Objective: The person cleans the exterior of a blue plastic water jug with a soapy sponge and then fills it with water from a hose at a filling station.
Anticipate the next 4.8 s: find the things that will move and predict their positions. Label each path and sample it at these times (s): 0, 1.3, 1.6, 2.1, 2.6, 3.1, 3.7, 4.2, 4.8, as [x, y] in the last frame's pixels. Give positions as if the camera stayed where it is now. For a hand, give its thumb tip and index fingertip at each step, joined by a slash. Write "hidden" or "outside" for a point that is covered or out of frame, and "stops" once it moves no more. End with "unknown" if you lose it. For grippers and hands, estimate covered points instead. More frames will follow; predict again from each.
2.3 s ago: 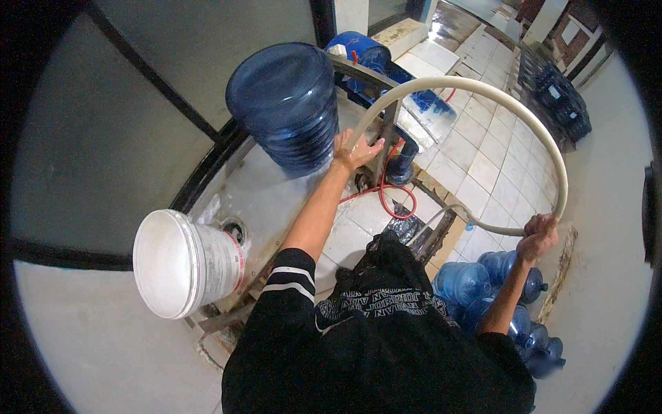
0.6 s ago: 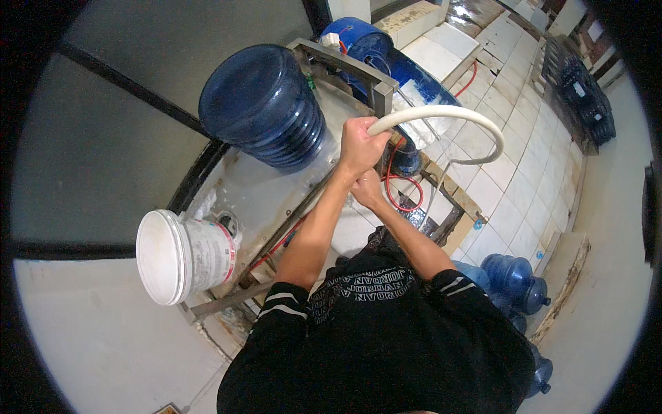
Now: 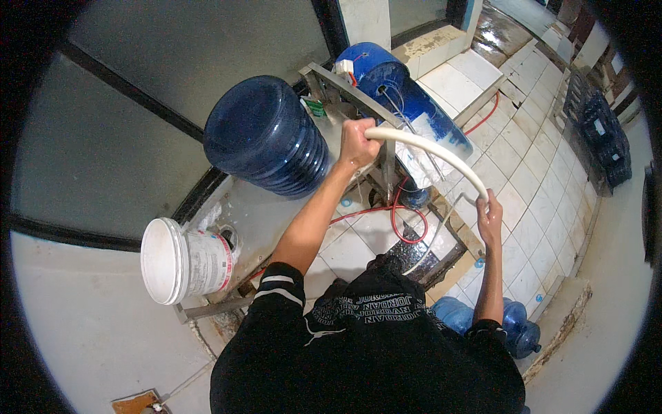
white hose: [434, 148] [364, 162] [348, 155] [348, 155] [359, 157] [445, 179] [513, 223] [508, 197] [418, 132]
left hand: [377, 135]/[370, 138] [217, 181]/[218, 177] [209, 142]/[229, 133] [201, 150]/[214, 137] [294, 208]/[293, 205] [405, 147]/[411, 125] [491, 203]/[481, 199] [489, 177]/[473, 174] [392, 115]/[380, 113]
right hand: [479, 197]/[482, 192] [341, 116]/[341, 120] [370, 99]/[335, 91] [371, 121]/[373, 118] [358, 159]/[365, 160] [482, 227]/[478, 227] [412, 222]/[412, 218] [407, 193]/[403, 200] [447, 204]/[453, 200]

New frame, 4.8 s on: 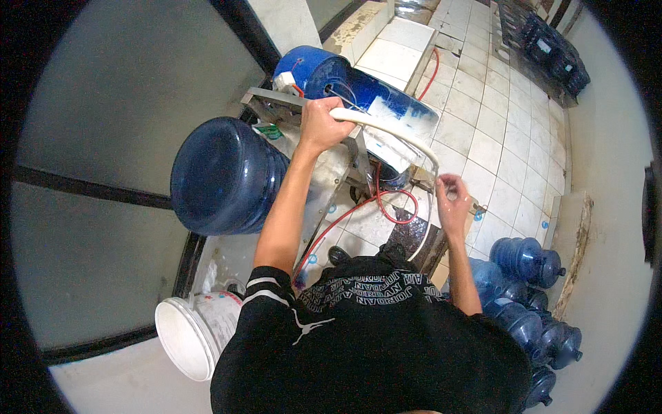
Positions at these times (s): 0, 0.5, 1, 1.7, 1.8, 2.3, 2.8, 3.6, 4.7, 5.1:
white hose: [388, 126] [332, 118] [328, 144] [325, 193] stops
blue plastic water jug: [228, 178] [228, 178] [228, 178] [236, 176] [232, 176] [174, 133] [448, 67] [580, 154] [540, 76] [543, 58]
left hand: [355, 117]/[341, 119] [333, 122]/[328, 109] [238, 242]/[226, 233] [189, 214]/[196, 199] [185, 211]/[197, 193] [77, 106]/[108, 71] unknown
right hand: [437, 183]/[441, 178] [344, 127]/[352, 121] [281, 126]/[291, 124] [288, 123]/[288, 124] [286, 124]/[282, 128] [251, 24]/[258, 19] unknown

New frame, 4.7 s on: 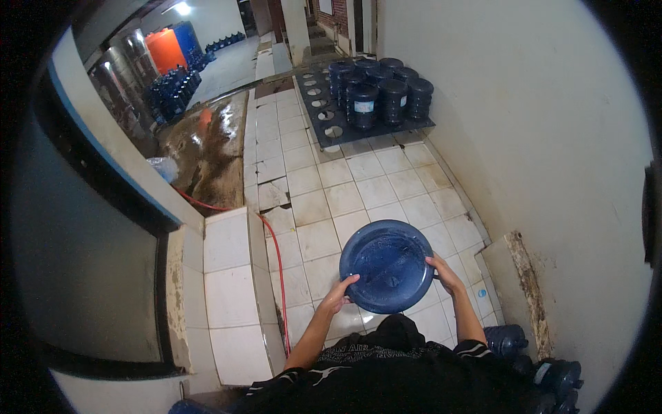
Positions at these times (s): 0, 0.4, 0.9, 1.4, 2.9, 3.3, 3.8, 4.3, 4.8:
blue plastic water jug: [387, 266] [377, 195] [328, 139] [329, 105] [331, 113] [336, 110] stops
left hand: [357, 276]/[358, 277] [351, 206]/[350, 215] [311, 151]/[304, 161] [314, 106]/[307, 114] [324, 109]/[322, 113] [330, 103]/[326, 108] [320, 105]/[319, 107] [344, 121]/[342, 128] [370, 147]/[370, 150]
right hand: [427, 258]/[424, 250] [411, 188]/[407, 186] [355, 133]/[356, 139] [352, 107]/[354, 115] [341, 120]/[340, 127] [347, 116]/[348, 127] [336, 140]/[340, 148] [321, 172]/[318, 173] [353, 193]/[350, 194]

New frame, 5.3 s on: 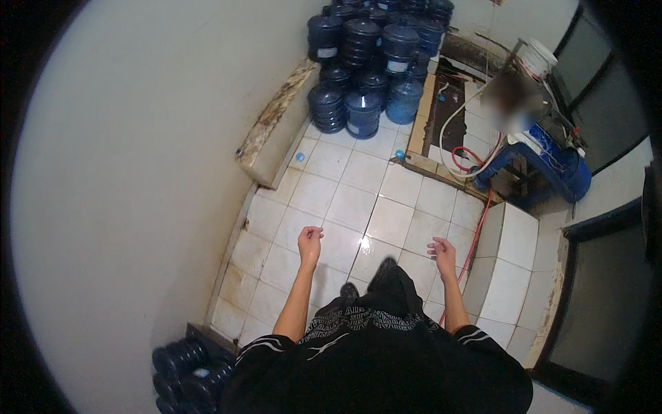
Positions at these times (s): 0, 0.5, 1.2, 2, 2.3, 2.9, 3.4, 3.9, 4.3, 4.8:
blue plastic water jug: [363, 114] [363, 114] [364, 106] [392, 80] [432, 71] [492, 53] [526, 43] [544, 55] [553, 67] [558, 69]
left hand: [317, 228]/[319, 228] [349, 149]/[350, 152] [371, 102]/[359, 95] [395, 65]/[389, 61] [442, 48]/[440, 44] [504, 35]/[502, 33] [534, 32]/[534, 29] [555, 47]/[554, 45] [566, 62]/[566, 60] [562, 58]/[564, 57]
right hand: [437, 244]/[433, 239] [444, 164]/[440, 163] [431, 114]/[430, 118] [425, 96]/[426, 98] [449, 76]/[459, 85] [498, 57]/[518, 66] [524, 49]/[541, 58] [545, 58]/[559, 69] [556, 69]/[566, 80] [561, 73]/[568, 81]

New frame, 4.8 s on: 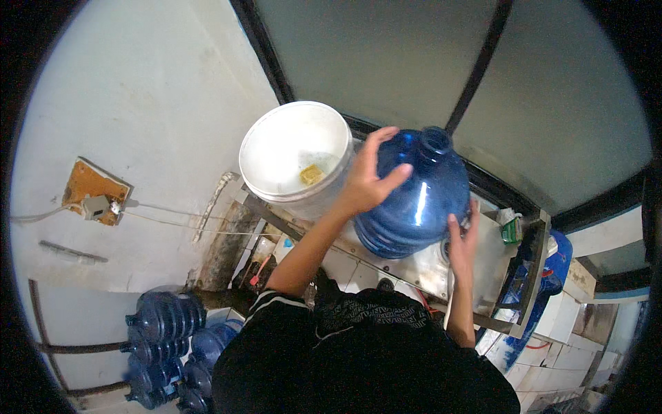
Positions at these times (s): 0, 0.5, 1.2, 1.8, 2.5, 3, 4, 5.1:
blue plastic water jug: [414, 195] [400, 189] [400, 189] [400, 189] [400, 189] [404, 194] [423, 188] [415, 191]
yellow sponge: [311, 175] [311, 175] [356, 186] [315, 159] [387, 148] [472, 141] [374, 204] [409, 202]
left hand: [404, 164]/[390, 130] [270, 150]/[256, 131] [271, 159]/[269, 140] [269, 158]/[267, 142] [318, 149]/[316, 127] [434, 158]/[432, 142] [427, 163]/[425, 148] [435, 169]/[425, 151]
right hand: [452, 216]/[473, 199] [302, 161]/[300, 148] [345, 195]/[349, 191] [307, 149]/[307, 159] [374, 148]/[382, 145] [476, 145]/[466, 142] [387, 206]/[393, 186] [415, 210]/[431, 182]

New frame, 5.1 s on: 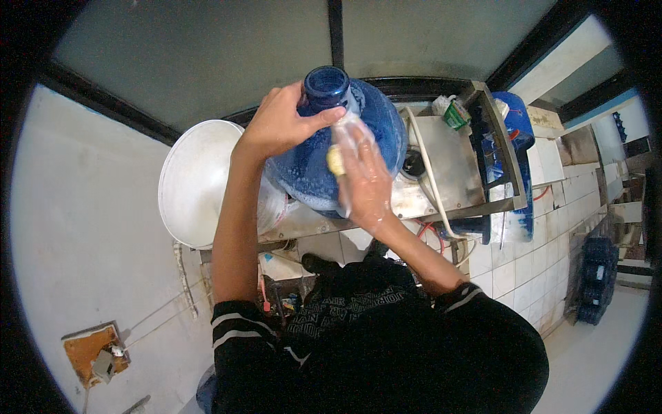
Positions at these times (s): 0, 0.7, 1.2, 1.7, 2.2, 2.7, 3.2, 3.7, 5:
blue plastic water jug: [336, 145] [338, 145] [332, 155] [333, 154] [341, 151] [337, 145] [340, 150] [333, 157] [344, 201]
yellow sponge: [337, 159] [297, 169] [340, 123] [377, 104] [278, 152] [303, 80] [308, 70] [301, 72] [332, 117]
left hand: [340, 113]/[319, 101] [346, 104]/[320, 96] [354, 93]/[325, 98] [355, 100]/[322, 97] [350, 102]/[320, 97] [360, 107]/[304, 95] [344, 110]/[266, 104] [348, 111]/[294, 96] [304, 210]/[287, 208]
right hand: [349, 165]/[344, 128] [304, 174]/[299, 147] [327, 139]/[345, 108] [372, 116]/[373, 105] [300, 160]/[288, 138] [322, 94]/[309, 84] [308, 62]/[293, 77] [320, 64]/[302, 68] [342, 117]/[323, 116]

